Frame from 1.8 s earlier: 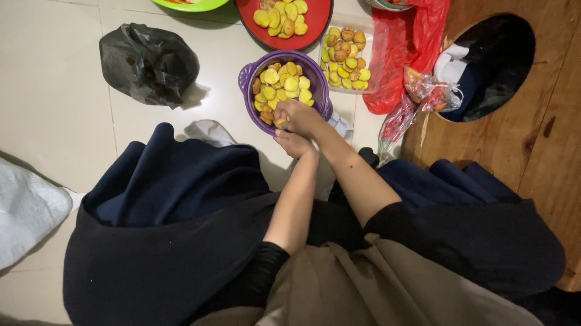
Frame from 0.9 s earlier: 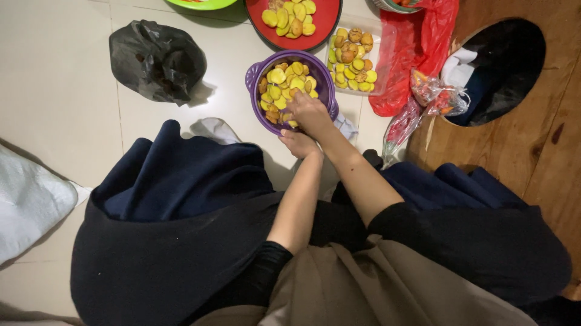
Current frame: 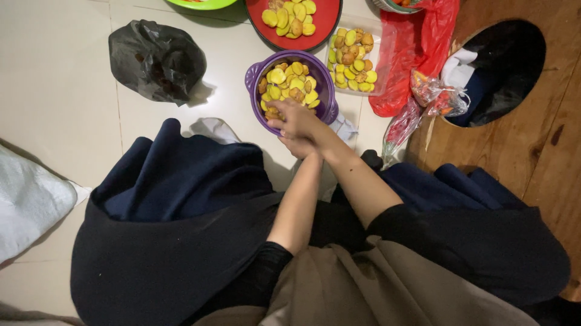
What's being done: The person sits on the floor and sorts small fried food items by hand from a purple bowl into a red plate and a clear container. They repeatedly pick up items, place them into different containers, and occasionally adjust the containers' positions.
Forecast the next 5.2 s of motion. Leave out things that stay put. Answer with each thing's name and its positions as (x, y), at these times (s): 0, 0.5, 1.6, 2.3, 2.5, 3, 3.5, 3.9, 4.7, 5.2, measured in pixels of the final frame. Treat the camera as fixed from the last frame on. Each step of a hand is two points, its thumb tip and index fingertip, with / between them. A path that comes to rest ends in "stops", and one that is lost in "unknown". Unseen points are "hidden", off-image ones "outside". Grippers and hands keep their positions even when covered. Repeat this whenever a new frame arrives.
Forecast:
yellow potato slice: hidden hidden hidden hidden hidden hidden hidden hidden (297, 105) (336, 71)
left hand: (295, 126)/(286, 125) (280, 130)/(287, 117) (273, 137)/(287, 129) stops
right hand: (271, 124)/(269, 108) (280, 130)/(279, 118) (307, 91)/(306, 87) (287, 116)/(283, 112) (288, 121)/(281, 114) (276, 129)/(271, 119) (282, 116)/(282, 114) (308, 97)/(302, 95) (298, 115)/(299, 115) (344, 71)/(337, 67)

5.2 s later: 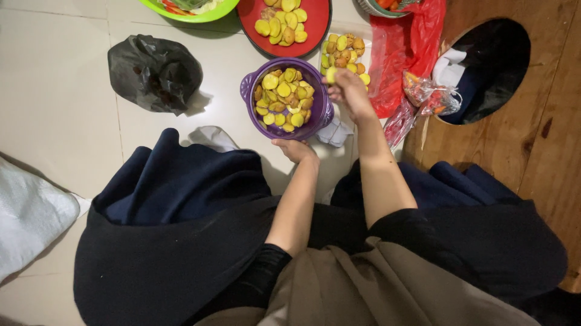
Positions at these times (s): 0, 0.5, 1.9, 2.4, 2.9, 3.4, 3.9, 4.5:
yellow potato slice: hidden hidden (319, 88) (342, 71) hidden hidden hidden hidden
right hand: (338, 74)/(332, 70) (285, 122)/(283, 119) (323, 92)/(328, 70) (346, 73)/(346, 60) (302, 106)/(295, 110) (306, 86)/(296, 72) (289, 90)/(282, 84) (282, 94)/(279, 92)

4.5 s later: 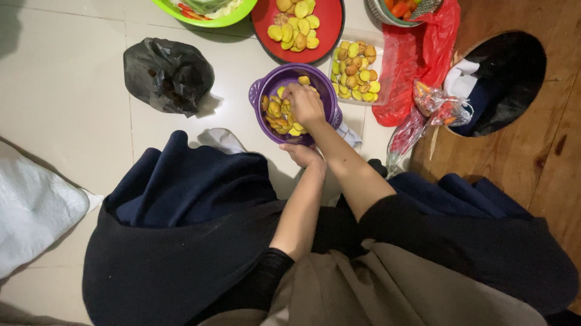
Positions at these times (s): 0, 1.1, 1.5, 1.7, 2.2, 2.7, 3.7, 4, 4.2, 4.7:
yellow potato slice: hidden hidden hidden hidden hidden hidden (298, 100) (337, 79) hidden hidden
right hand: (291, 99)/(288, 96) (304, 106)/(298, 86) (294, 111)/(293, 95) (300, 101)/(299, 98) (290, 118)/(286, 100) (306, 107)/(303, 92) (295, 106)/(295, 99) (343, 80)/(346, 76) (355, 75)/(346, 82) (297, 108)/(294, 91)

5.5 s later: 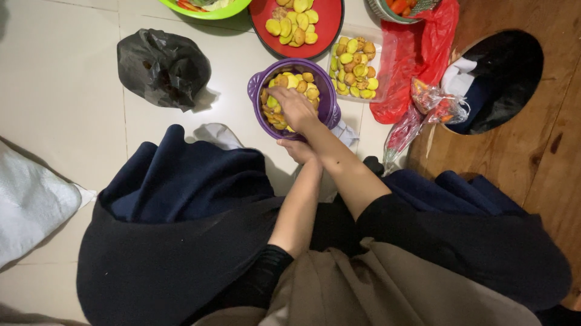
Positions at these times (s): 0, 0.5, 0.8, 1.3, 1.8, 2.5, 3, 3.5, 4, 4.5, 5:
yellow potato slice: hidden (289, 97) (352, 75) hidden hidden hidden hidden hidden hidden hidden hidden
right hand: (286, 108)/(269, 89) (295, 98)/(298, 91) (351, 76)/(361, 71) (284, 108)/(279, 102) (285, 116)/(282, 103) (285, 123)/(281, 119) (346, 73)/(354, 62) (284, 119)/(283, 109) (313, 86)/(315, 81) (298, 105)/(292, 102) (319, 100)/(313, 83)

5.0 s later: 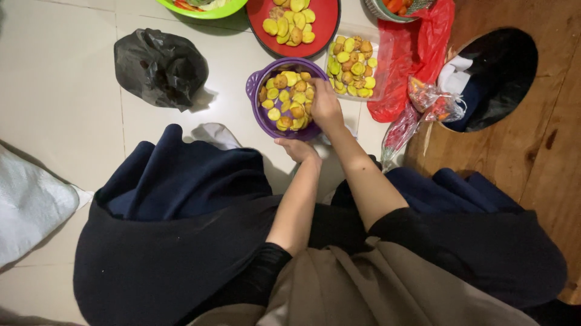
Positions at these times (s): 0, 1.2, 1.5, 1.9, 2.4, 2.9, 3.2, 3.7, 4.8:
yellow potato slice: hidden (304, 88) (369, 81) hidden hidden hidden hidden hidden hidden
right hand: (317, 99)/(311, 82) (307, 93)/(309, 85) (358, 75)/(364, 75) (292, 116)/(286, 104) (292, 115)/(286, 101) (299, 119)/(294, 113) (300, 113)/(300, 111) (307, 110)/(309, 90) (309, 115)/(310, 107)

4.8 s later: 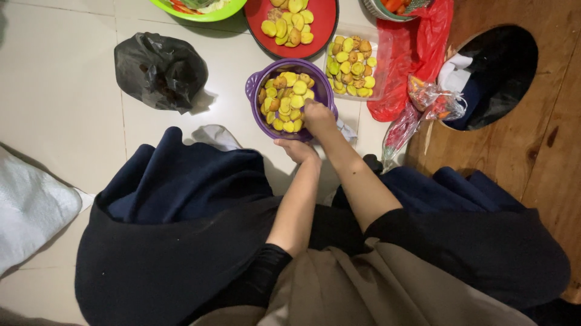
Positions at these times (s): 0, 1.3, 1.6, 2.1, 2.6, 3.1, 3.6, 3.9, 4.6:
yellow potato slice: hidden hidden hidden hidden (324, 77) (358, 81) hidden hidden hidden
right hand: (308, 114)/(309, 107) (307, 93)/(312, 87) (344, 71)/(358, 67) (309, 105)/(306, 93) (330, 81)/(327, 70) (363, 83)/(363, 73) (361, 80)/(364, 73) (303, 106)/(291, 91) (313, 93)/(302, 83)

